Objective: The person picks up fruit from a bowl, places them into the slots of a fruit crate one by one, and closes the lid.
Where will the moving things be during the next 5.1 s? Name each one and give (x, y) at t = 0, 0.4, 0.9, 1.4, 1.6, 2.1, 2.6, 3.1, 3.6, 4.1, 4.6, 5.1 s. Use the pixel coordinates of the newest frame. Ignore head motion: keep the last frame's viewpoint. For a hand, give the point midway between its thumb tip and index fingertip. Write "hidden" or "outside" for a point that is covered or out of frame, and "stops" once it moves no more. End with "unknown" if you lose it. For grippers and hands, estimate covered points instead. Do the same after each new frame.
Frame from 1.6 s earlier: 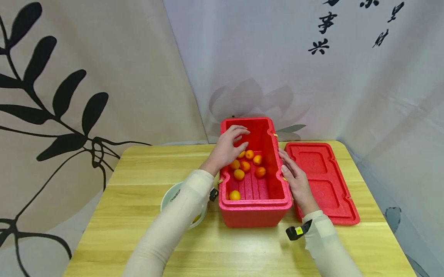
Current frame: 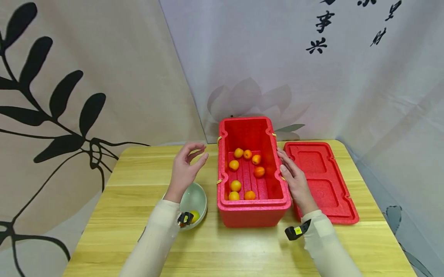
yellow fruit: (194, 216) (194, 216) (194, 216) (194, 216) (194, 216) (192, 216) (192, 215) (194, 214) (195, 214) (194, 206) (190, 192) (190, 181)
left hand: (202, 152) (191, 166) (187, 183) (190, 200) (193, 205) (193, 211) (194, 212) (195, 212) (196, 215) (195, 206) (190, 191) (190, 179)

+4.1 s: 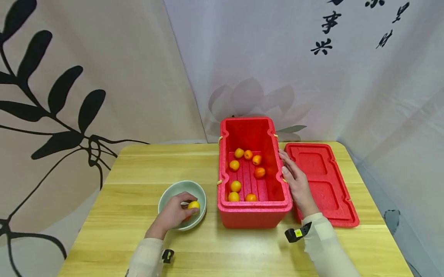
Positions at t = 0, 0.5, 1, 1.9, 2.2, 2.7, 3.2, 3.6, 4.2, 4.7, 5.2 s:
yellow fruit: (194, 206) (190, 193) (191, 181) (199, 165) (204, 162) (210, 157) (214, 153) (218, 151) (231, 146) (236, 141) (244, 140)
left hand: (195, 206) (189, 191) (190, 178) (198, 163) (202, 159) (208, 153) (212, 149) (217, 147) (228, 142) (232, 136) (236, 137)

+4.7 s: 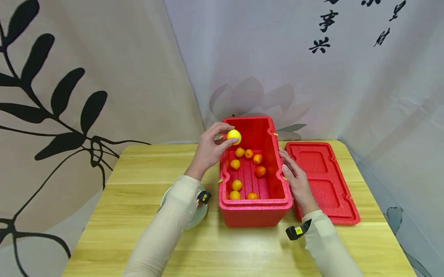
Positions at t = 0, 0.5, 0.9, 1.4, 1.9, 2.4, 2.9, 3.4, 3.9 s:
yellow fruit: (234, 137) (242, 136) (241, 135) (247, 134) (246, 169) stops
left hand: (232, 135) (236, 136) (235, 136) (239, 134) (236, 132) (226, 135) (209, 139) (192, 161) (184, 184)

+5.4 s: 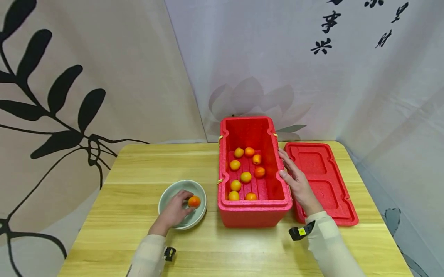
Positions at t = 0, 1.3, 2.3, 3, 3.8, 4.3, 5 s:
orange-red fruit: (194, 202) (196, 201) (194, 182) (201, 168) (213, 157) (225, 147) (232, 136)
left hand: (191, 202) (193, 202) (189, 184) (196, 170) (209, 158) (220, 148) (227, 138)

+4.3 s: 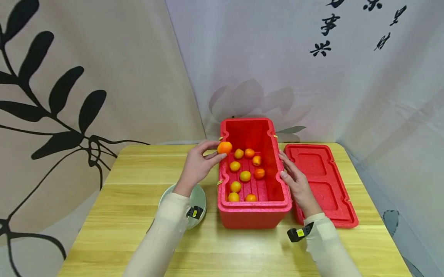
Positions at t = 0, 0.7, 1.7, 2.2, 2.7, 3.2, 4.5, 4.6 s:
orange-red fruit: (225, 148) (232, 137) (247, 133) (260, 152) stops
left hand: (220, 149) (227, 139) (241, 134) (239, 134) (234, 135) (219, 148) (323, 227) (325, 211)
right hand: (275, 163) (275, 163) (276, 162) (276, 163) (276, 162) (277, 162) (351, 196) (353, 194)

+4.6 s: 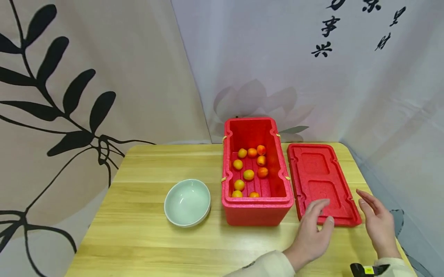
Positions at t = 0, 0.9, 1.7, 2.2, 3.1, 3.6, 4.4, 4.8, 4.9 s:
red crate lid: (322, 181) (321, 181) (326, 181) (345, 179) (341, 160) (316, 151) (265, 142) (255, 143) (255, 143)
left hand: (326, 208) (292, 183) (295, 184) (312, 181) (306, 169) (274, 158) (226, 150) (217, 151) (216, 151)
right hand: (355, 193) (344, 189) (352, 194) (376, 192) (382, 172) (354, 163) (299, 154) (286, 149) (285, 149)

